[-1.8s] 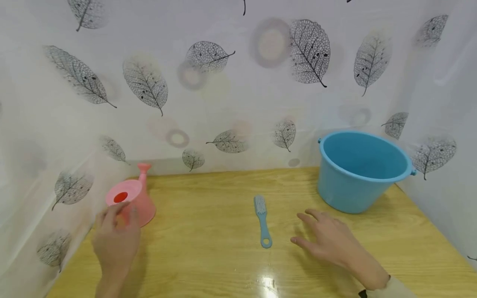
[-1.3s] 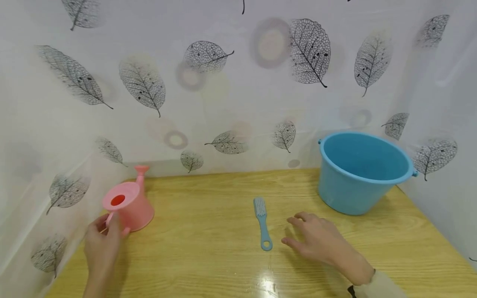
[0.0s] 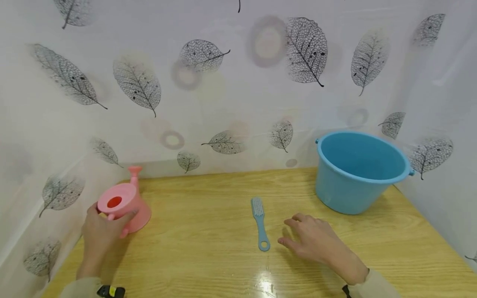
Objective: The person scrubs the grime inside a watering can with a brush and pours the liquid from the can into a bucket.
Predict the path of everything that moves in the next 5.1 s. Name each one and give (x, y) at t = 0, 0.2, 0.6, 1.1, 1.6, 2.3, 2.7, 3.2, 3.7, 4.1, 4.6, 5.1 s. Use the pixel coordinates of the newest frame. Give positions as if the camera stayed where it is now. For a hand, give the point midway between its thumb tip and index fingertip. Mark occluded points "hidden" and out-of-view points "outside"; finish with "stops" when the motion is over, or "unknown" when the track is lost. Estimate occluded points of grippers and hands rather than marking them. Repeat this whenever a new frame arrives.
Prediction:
pink watering can: (125, 206) (127, 205) (132, 202) (142, 199) (162, 197) (189, 202) (194, 204) (198, 205) (204, 206) (211, 205) (214, 204) (221, 202)
blue scrub brush: (260, 223) (260, 223) (260, 223) (260, 223) (260, 223) (260, 221) (262, 219) (266, 220) (268, 224) (277, 211) (275, 191) (261, 202)
left hand: (113, 206) (116, 206) (125, 203) (138, 200) (160, 202) (186, 207) (190, 209) (195, 210) (200, 212) (208, 210) (211, 208) (220, 204)
right hand: (283, 233) (281, 233) (281, 234) (277, 235) (264, 239) (262, 243) (272, 239) (281, 235) (285, 237) (289, 223) (290, 203) (280, 209)

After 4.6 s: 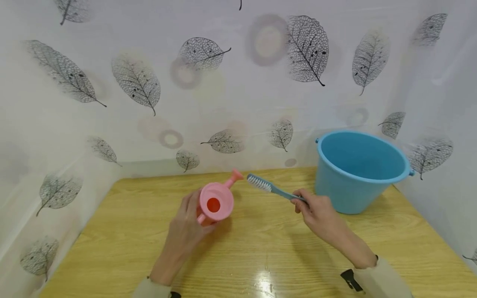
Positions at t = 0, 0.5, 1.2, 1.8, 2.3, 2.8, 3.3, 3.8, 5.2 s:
pink watering can: (214, 204) (221, 202) (222, 202) stops
blue scrub brush: (275, 190) (261, 201) (252, 203) (250, 203) (245, 202) (239, 204) (242, 205) (240, 208) (240, 209)
left hand: (211, 207) (220, 203) (224, 204) (224, 205) (223, 204) (225, 204) (231, 203) (235, 204) (226, 222)
right hand: (291, 202) (280, 209) (271, 206) (266, 205) (256, 205) (248, 207) (252, 208) (247, 209) (242, 210)

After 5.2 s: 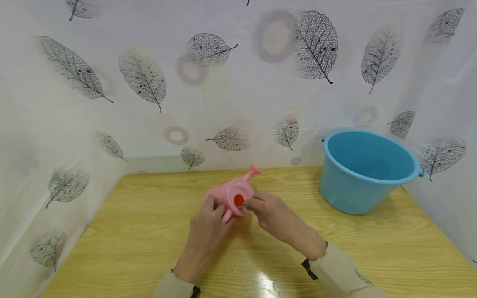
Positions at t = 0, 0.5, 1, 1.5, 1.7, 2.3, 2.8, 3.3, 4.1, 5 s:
right hand: (247, 209) (249, 208) (247, 205) (250, 206) (248, 206) (258, 201) (248, 206) (248, 206) (258, 204) (251, 208)

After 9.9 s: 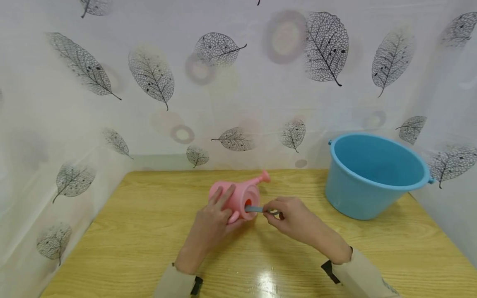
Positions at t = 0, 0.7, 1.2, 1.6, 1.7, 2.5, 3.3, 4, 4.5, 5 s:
right hand: (262, 215) (251, 211) (257, 209) (255, 206) (254, 206) (262, 206) (255, 206) (249, 204) (261, 202) (258, 202)

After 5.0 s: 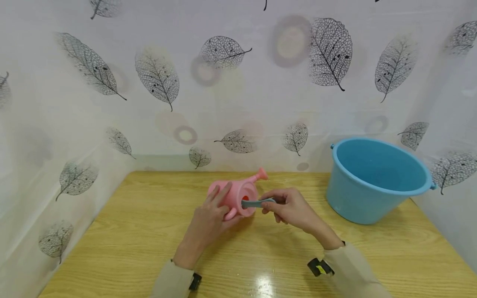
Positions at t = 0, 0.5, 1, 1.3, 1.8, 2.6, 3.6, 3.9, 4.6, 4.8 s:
right hand: (260, 204) (253, 204) (248, 205) (247, 205) (251, 204) (261, 204) (254, 204) (249, 205) stops

